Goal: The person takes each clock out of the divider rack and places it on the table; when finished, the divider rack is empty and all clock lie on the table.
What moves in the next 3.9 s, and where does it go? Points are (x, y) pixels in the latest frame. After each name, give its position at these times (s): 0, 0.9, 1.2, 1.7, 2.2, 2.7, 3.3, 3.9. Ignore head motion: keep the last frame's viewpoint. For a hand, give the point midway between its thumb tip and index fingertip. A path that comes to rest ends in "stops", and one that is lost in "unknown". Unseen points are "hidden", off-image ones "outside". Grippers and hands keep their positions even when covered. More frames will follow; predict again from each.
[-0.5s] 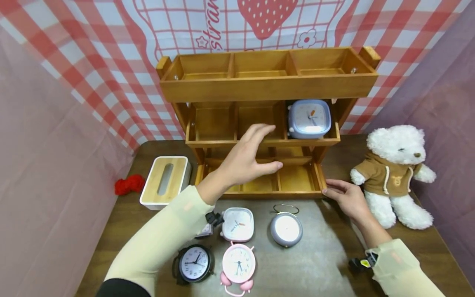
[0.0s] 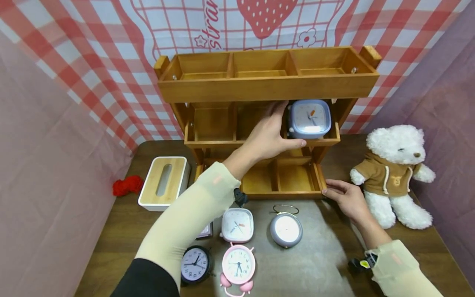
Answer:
blue square alarm clock: (310, 118) (312, 117) (311, 118) (311, 116) (315, 151) (306, 226) (292, 272) (289, 272)
left hand: (297, 119) (307, 118) (307, 118) (309, 119) (309, 154) (302, 226) (287, 272) (284, 270)

